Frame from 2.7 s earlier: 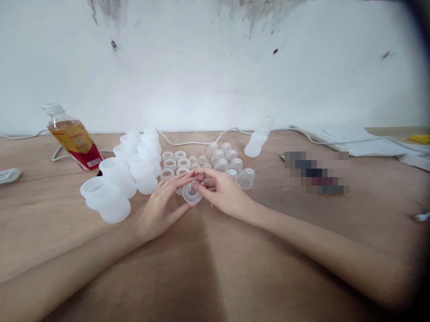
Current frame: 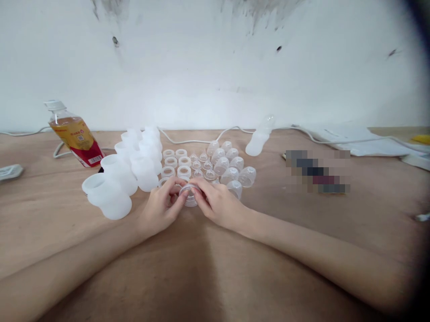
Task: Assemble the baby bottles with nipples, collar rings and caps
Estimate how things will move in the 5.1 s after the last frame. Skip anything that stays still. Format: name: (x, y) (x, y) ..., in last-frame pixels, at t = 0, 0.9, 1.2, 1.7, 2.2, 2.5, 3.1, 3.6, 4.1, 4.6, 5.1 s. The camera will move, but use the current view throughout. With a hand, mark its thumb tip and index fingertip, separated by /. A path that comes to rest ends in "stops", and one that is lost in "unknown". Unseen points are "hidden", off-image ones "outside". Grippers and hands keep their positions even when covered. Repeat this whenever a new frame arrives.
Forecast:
translucent collar ring: (189, 192) (190, 193) (190, 195) (190, 190) (191, 191) (191, 191) (192, 192) (191, 194) (198, 191) (202, 198) (210, 183)
clear silicone nipple: (190, 198) (190, 197) (190, 199) (190, 197) (191, 197) (192, 197) (192, 196) (191, 195) (198, 190) (202, 191) (216, 178)
frosted baby bottle body: (108, 197) (108, 197) (108, 197) (108, 197) (108, 197) (108, 197) (108, 197) (108, 197) (146, 189) (173, 184) (178, 187)
left hand: (188, 192)/(187, 190) (187, 191)/(188, 190) (186, 192)/(188, 192) (186, 193)/(187, 189) (187, 196)/(187, 188) (186, 195)/(187, 188) (186, 195)/(189, 188) (191, 206)/(187, 188) unknown
right hand: (193, 191)/(187, 188) (193, 192)/(186, 189) (193, 193)/(187, 191) (195, 194)/(186, 187) (194, 195)/(184, 186) (195, 194)/(183, 184) (195, 193)/(182, 184) (194, 191)/(182, 183) (203, 179)/(192, 180) (206, 191)/(200, 183) (216, 187)/(217, 179)

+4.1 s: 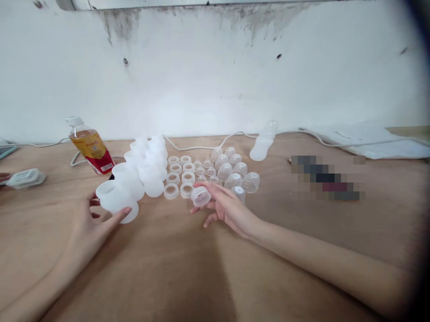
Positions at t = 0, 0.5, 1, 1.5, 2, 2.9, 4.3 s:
translucent collar ring: (201, 197) (205, 204) (212, 189) (209, 188) (209, 193) (212, 195) (213, 196)
clear silicone nipple: (201, 196) (205, 197) (218, 185) (219, 188) (220, 190) (221, 194) hidden
frosted baby bottle body: (152, 195) (178, 190) (182, 193) (186, 197) (184, 198) (187, 200) (188, 202)
right hand: (205, 186)/(195, 186) (208, 197)/(203, 189) (217, 193)/(219, 185) (214, 200)/(212, 179) (212, 202)/(204, 185) (213, 185)/(218, 203) (211, 189)/(222, 205)

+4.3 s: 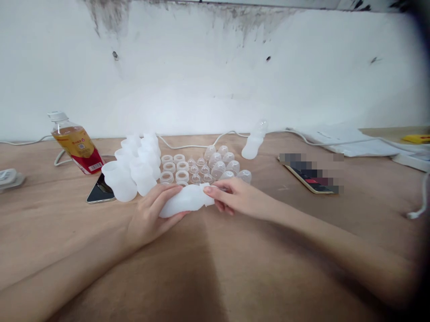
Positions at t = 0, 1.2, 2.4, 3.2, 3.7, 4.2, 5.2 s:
translucent collar ring: (208, 194) (189, 173) (201, 187) (235, 152) (270, 142) stops
clear silicone nipple: hidden (198, 166) (211, 184) (246, 143) (276, 134) stops
frosted baby bottle body: (183, 200) (168, 185) (177, 195) (204, 171) (263, 156) stops
clear dome cap: hidden (213, 170) (212, 184) (246, 143) (276, 134) stops
left hand: (183, 210)/(183, 190) (174, 191)/(167, 179) (182, 203)/(176, 188) (180, 206)/(173, 176) (176, 203)/(184, 194) (176, 203)/(184, 199) (184, 229)/(193, 207)
right hand: (206, 187)/(217, 203) (223, 178)/(212, 161) (213, 196)/(201, 174) (241, 154)/(236, 135) (265, 138)/(274, 125) (264, 138)/(280, 122) (200, 231)/(190, 205)

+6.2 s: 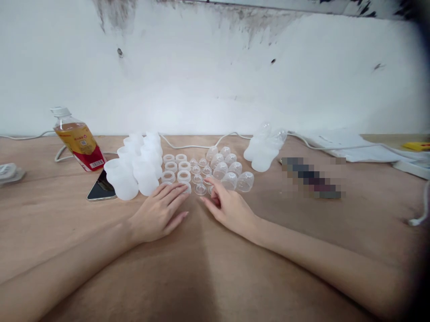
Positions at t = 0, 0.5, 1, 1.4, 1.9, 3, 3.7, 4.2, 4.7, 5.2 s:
translucent collar ring: (185, 189) (186, 201) (177, 189) (180, 190) (181, 192) (189, 193) (188, 193) (192, 197) (191, 198) (189, 195)
clear silicone nipple: (200, 189) (198, 194) (199, 199) (199, 189) (204, 188) (193, 191) (188, 193) (192, 197) (191, 203) (189, 199)
left hand: (184, 214)/(191, 196) (188, 213)/(193, 194) (179, 196)/(181, 182) (180, 200)/(180, 179) (182, 202)/(184, 182) (192, 205)/(191, 187) (191, 203)/(188, 188) (192, 200)/(190, 187) (187, 198)/(186, 195) (186, 195)/(185, 193)
right hand: (205, 200)/(203, 181) (201, 192)/(197, 192) (200, 205)/(196, 198) (204, 194)/(197, 185) (203, 193)/(202, 179) (204, 200)/(193, 200) (196, 204)/(188, 194) (196, 194)/(194, 191) (195, 198)/(193, 198) (195, 195)/(192, 194)

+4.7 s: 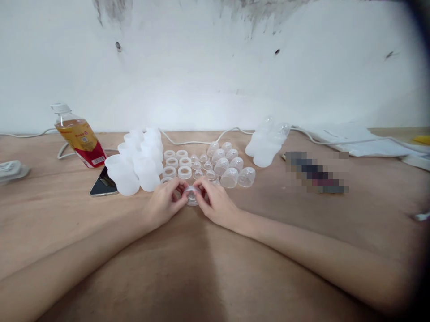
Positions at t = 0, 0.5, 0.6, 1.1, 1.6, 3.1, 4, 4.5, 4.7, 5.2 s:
translucent collar ring: (191, 193) (190, 190) (190, 190) (190, 189) (191, 189) (191, 188) (192, 188) (192, 181) (193, 182) (204, 171)
clear silicone nipple: (191, 198) (190, 194) (190, 195) (190, 195) (191, 194) (191, 193) (192, 192) (192, 183) (193, 182) (204, 169)
frosted baby bottle body: (146, 172) (146, 172) (146, 172) (146, 172) (146, 172) (146, 172) (146, 172) (146, 172) (146, 172) (177, 180)
left hand: (188, 193)/(187, 191) (186, 191)/(186, 188) (186, 191)/(186, 190) (186, 194)/(185, 189) (186, 193)/(187, 188) (186, 190)/(186, 187) (189, 191)/(189, 187) (155, 164)/(141, 151) (154, 165)/(141, 156) (182, 175)/(175, 162)
right hand: (196, 193)/(193, 193) (196, 190)/(193, 189) (196, 191)/(193, 190) (197, 193)/(193, 187) (198, 194)/(194, 188) (196, 191)/(195, 186) (195, 187)/(189, 183) (196, 181)/(190, 170) (198, 179)/(190, 170) (213, 169)/(204, 163)

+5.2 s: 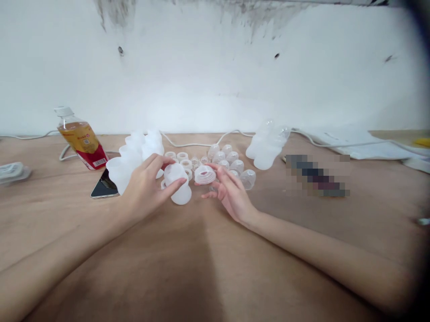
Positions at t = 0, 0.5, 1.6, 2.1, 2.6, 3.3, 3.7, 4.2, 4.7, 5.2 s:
translucent collar ring: (204, 174) (203, 180) (205, 176) (205, 179) (207, 181) (205, 181) (206, 181) (207, 186) (207, 188) (195, 170)
clear silicone nipple: (204, 172) (207, 175) (213, 172) (214, 175) (215, 177) (216, 179) (216, 179) (212, 174) (208, 169) (205, 164)
frosted baby bottle body: (177, 183) (178, 178) (180, 186) (181, 187) (183, 188) (182, 187) (182, 188) (186, 190) (186, 191) (175, 181)
left hand: (183, 178)/(176, 165) (181, 191)/(175, 174) (180, 196)/(182, 175) (181, 197)/(184, 174) (181, 200)/(186, 176) (182, 198)/(185, 175) (182, 199)/(185, 175) (182, 200)/(190, 182) (184, 201)/(189, 182) (180, 189)/(175, 171)
right hand: (214, 172)/(205, 165) (207, 182)/(203, 166) (208, 187)/(206, 164) (206, 186)/(200, 164) (206, 177)/(200, 176) (207, 193)/(196, 169) (207, 195)/(197, 170) (202, 180)/(213, 198) (201, 180)/(205, 188) (243, 176)/(253, 171)

